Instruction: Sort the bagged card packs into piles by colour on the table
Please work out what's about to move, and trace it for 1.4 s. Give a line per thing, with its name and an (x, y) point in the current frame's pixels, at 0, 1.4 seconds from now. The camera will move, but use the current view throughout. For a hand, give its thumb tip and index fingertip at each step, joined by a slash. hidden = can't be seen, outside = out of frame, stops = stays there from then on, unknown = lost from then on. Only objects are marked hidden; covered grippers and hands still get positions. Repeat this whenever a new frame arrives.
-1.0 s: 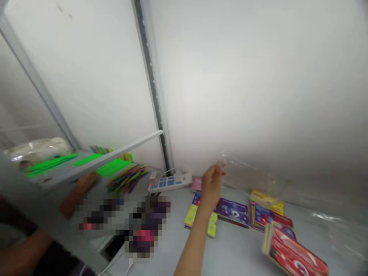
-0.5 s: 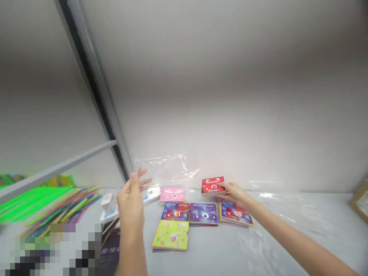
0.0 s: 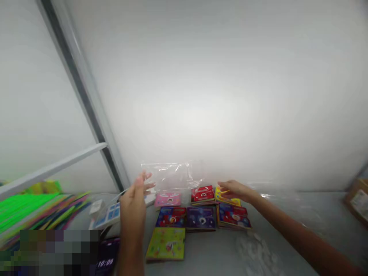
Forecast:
clear plastic bag: (171, 176) (181, 176)
left hand: (142, 176)/(146, 171) (160, 173)/(161, 170)
right hand: (224, 183)/(222, 184) (210, 188)/(209, 192)

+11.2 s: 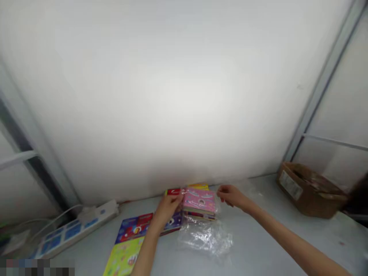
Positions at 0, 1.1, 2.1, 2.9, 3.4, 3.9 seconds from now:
pink card pack stack: (200, 201) (206, 200) (204, 197) (209, 202) (160, 197) (137, 209)
clear plastic bag: (200, 202) (206, 202) (202, 203) (170, 177) (124, 184) (120, 186)
left hand: (183, 194)/(182, 202) (199, 196)/(195, 184) (196, 192)/(192, 182) (148, 179)/(152, 175) (94, 189)/(103, 185) (85, 194)/(96, 191)
right hand: (215, 193)/(216, 198) (226, 201)/(228, 198) (220, 220)/(217, 220) (218, 206)/(220, 217) (171, 194)/(175, 204) (143, 203)/(142, 203)

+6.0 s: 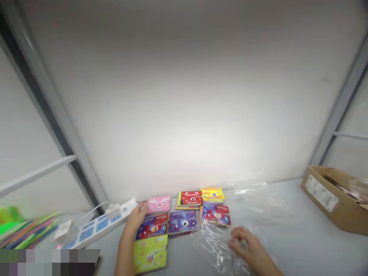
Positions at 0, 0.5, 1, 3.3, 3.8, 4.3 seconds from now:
clear plastic bag: (219, 249) (253, 185) (257, 196) stops
clear plastic bag: (212, 238) (250, 180) (252, 187) stops
right hand: (230, 243)/(232, 245) (267, 188)/(268, 186) (226, 219)/(219, 216) (216, 203)/(213, 200) (216, 193)/(213, 194) (221, 196)/(221, 192)

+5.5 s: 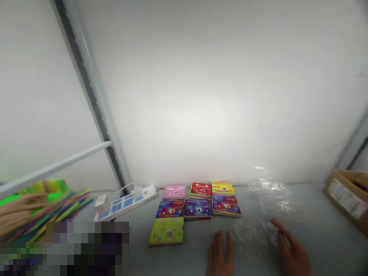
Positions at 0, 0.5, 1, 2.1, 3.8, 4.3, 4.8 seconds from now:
left hand: (245, 270)/(228, 235) (268, 271)/(244, 225) (290, 269)/(255, 221) (274, 241)/(262, 220) unknown
right hand: (279, 233)/(274, 222) (257, 232)/(250, 223) (255, 221)/(249, 216) (275, 217)/(267, 212) (277, 221)/(272, 217) unknown

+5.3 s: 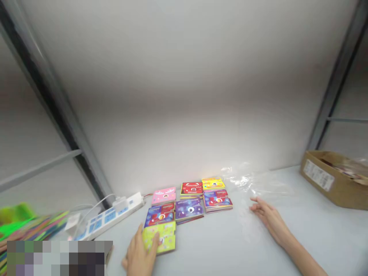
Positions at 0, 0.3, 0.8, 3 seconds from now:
lime green card pack: (160, 237) (160, 237) (160, 237) (138, 236)
left hand: (151, 234)/(142, 226) (152, 234)/(143, 226) (153, 233)/(142, 224) (130, 234)/(129, 236)

